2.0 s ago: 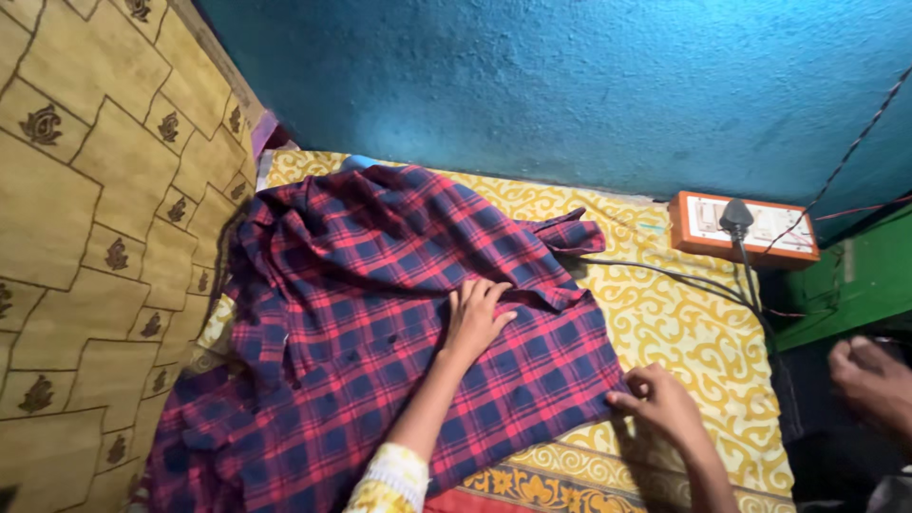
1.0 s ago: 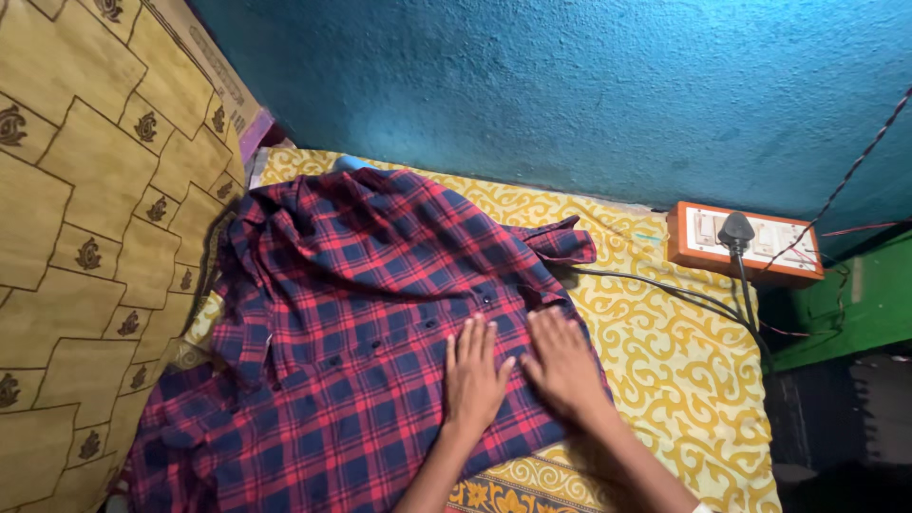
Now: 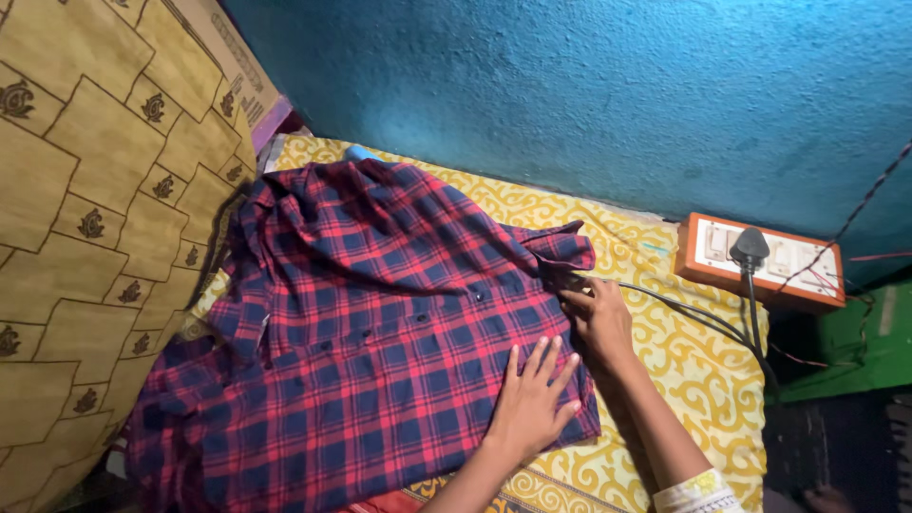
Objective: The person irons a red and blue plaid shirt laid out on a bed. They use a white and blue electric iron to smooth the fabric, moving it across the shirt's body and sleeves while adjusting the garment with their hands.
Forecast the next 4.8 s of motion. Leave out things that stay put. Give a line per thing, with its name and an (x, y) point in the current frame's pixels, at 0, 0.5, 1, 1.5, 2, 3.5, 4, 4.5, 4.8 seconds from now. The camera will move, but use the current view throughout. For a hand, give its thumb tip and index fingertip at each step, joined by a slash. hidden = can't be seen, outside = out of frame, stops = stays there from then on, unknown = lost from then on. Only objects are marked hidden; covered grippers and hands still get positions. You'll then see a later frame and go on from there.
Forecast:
red and blue plaid shirt: (370, 331) (373, 333) (352, 337) (324, 321) (298, 297) (355, 334) (357, 308) (361, 288) (369, 284)
white and blue electric iron: (358, 152) (358, 152) (358, 152) (358, 152) (358, 152) (547, 444) (542, 356) (563, 398) (560, 355)
left hand: (579, 403)/(573, 354) (587, 466)/(594, 423) (583, 507)/(584, 467) (489, 390)/(489, 346) (498, 383)/(497, 347) (457, 279)/(459, 280) (510, 264)/(523, 260) (534, 252)/(543, 240) (530, 222)/(536, 209)
right hand: (571, 309)/(565, 292) (578, 319)/(582, 282) (478, 350)/(477, 302) (398, 202)/(409, 164) (381, 249)/(377, 231) (556, 462)/(554, 394) (545, 353)/(555, 305) (575, 411)/(584, 356) (572, 359)/(574, 311)

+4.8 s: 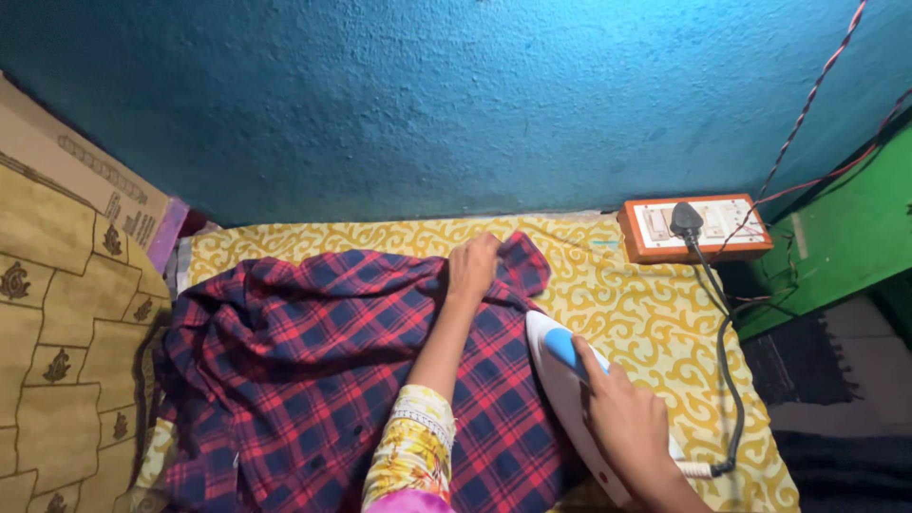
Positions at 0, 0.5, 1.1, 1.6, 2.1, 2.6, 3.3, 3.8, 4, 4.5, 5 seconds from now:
red and blue plaid shirt: (356, 385) (373, 381) (371, 380) (360, 398) (346, 434) (352, 454) stops
white and blue electric iron: (584, 392) (609, 423) (604, 440) (570, 392) (555, 428) (549, 461) (542, 495) (505, 471) (472, 438) (534, 511) (591, 504)
left hand: (496, 256)/(496, 241) (525, 318)/(515, 310) (541, 300)/(525, 296) (477, 362)/(463, 349) (443, 383)/(416, 376) (458, 435)/(428, 410) (429, 482)/(385, 451) (401, 505)/(357, 478) (401, 506)/(356, 478) (466, 504)/(435, 466) (476, 506)/(439, 467)
right hand: (595, 388)/(579, 339) (632, 443)/(607, 374) (619, 469)/(611, 406) (579, 383)/(567, 335) (558, 409)/(548, 357) (556, 444)/(544, 388) (551, 478)/(531, 422) (507, 446)/(488, 395) (478, 408)/(458, 367) (542, 487)/(521, 432) (603, 480)/(587, 425)

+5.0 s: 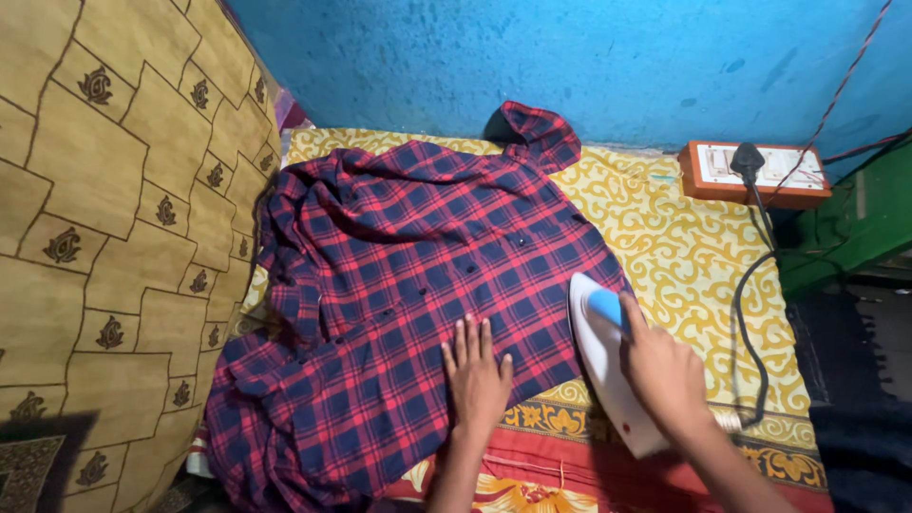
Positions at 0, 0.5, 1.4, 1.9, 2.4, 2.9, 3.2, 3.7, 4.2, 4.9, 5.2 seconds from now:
white and blue electric iron: (617, 359) (627, 357) (516, 309) (495, 323) (466, 317) (517, 342) (550, 368) (563, 342) (605, 287) (620, 274) (647, 295)
left hand: (510, 356)/(483, 320) (488, 364)/(456, 329) unknown
right hand: (632, 340)/(627, 294) (637, 345)/(630, 294) (507, 284)/(516, 247) (486, 303)/(487, 263) (458, 295)/(458, 256) (521, 322)/(518, 279) (550, 349)/(555, 300) (577, 323)/(572, 281) (606, 266)/(616, 230) (630, 257)/(624, 221) (658, 289)/(637, 251)

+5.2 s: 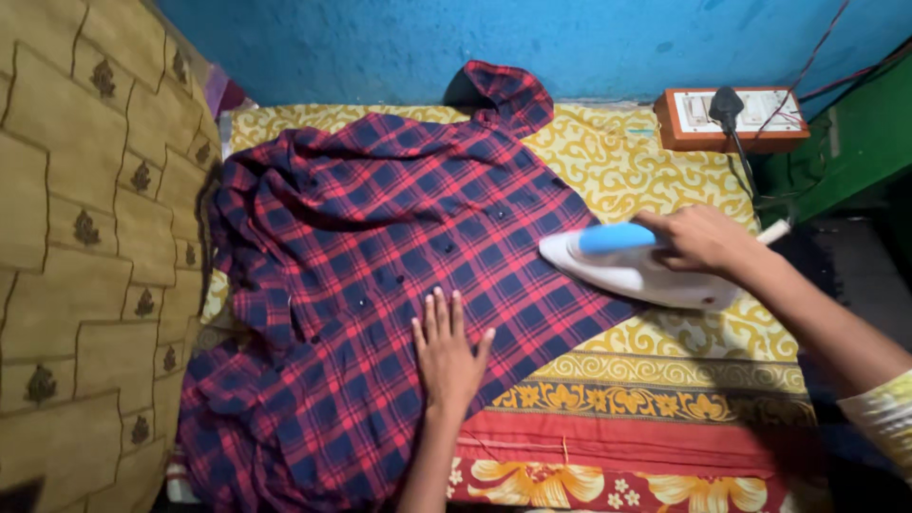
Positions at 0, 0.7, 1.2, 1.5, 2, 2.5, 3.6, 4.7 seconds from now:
red and blue plaid shirt: (396, 282) (396, 282) (416, 266) (406, 268) (421, 267) (429, 265) (398, 282) (413, 288)
white and blue electric iron: (638, 265) (558, 315) (426, 405) (490, 350) (433, 372) (399, 376) (483, 306) (553, 286)
left hand: (492, 328)/(451, 292) (406, 391)/(366, 364) (339, 411)/(341, 388) (244, 445)/(231, 429) outside (265, 375)/(252, 364) (173, 441)/(119, 436) (302, 352)/(284, 351)
right hand: (650, 258)/(625, 221) (593, 270)/(558, 254) (464, 350)/(429, 339) (539, 298)/(508, 284) (504, 332)/(481, 285) (467, 332)/(480, 291) (547, 271)/(554, 233) (597, 267)/(614, 235)

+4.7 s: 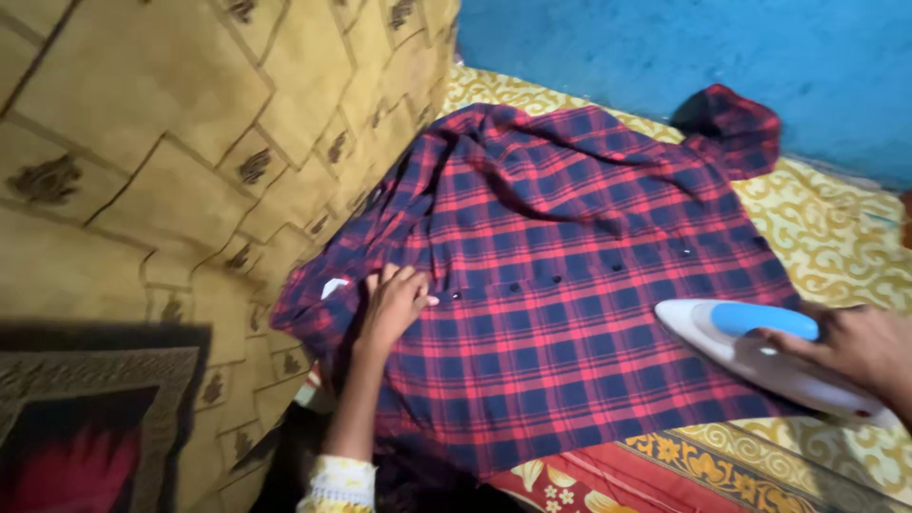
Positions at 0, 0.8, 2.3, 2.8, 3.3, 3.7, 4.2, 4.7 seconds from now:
red and blue plaid shirt: (549, 282) (544, 277) (560, 268) (553, 278) (560, 289) (546, 290) (557, 262) (559, 273)
white and blue electric iron: (762, 351) (833, 233) stops
left hand: (437, 299)/(422, 291) (390, 303)/(382, 287) (368, 408)/(361, 425) (352, 353)/(337, 358) (347, 347)/(327, 347) (421, 220)/(402, 180) (443, 197)/(434, 166) (485, 329)/(454, 290)
right hand: (768, 343)/(800, 316) (749, 231)/(748, 223) unknown

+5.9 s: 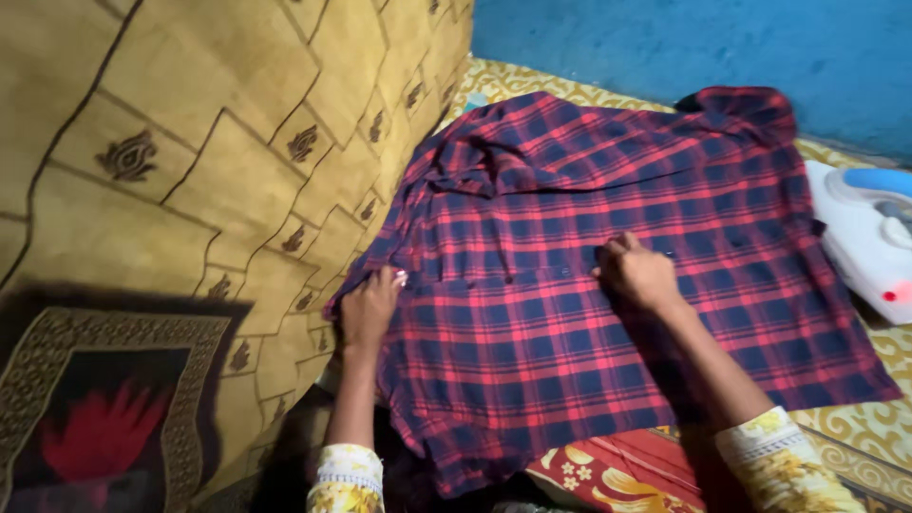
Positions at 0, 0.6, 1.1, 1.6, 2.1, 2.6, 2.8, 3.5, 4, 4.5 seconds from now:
red and blue plaid shirt: (598, 271) (603, 267) (603, 267) (603, 267) (603, 267) (592, 261) (593, 267) (594, 259) (594, 253) (574, 249)
white and blue electric iron: (869, 235) (895, 230) outside outside (656, 317) (639, 317) (642, 331) (548, 330) (547, 339) (499, 337)
left hand: (401, 279)/(385, 282) (459, 353)/(433, 317) (538, 359)/(508, 319) (548, 349)/(514, 313) (470, 340)/(442, 301) (479, 288)/(470, 272) (491, 278)/(482, 275) (459, 281)/(445, 280) (440, 281)/(423, 262) (392, 285)/(375, 279)
right hand: (600, 268)/(611, 254) (527, 343)/(535, 297) (891, 254)/outside outside (648, 310)/(626, 270) (642, 310)/(616, 263) (642, 320)/(629, 272) (551, 319)/(547, 275) (550, 329)/(553, 290) (496, 319)/(498, 283)

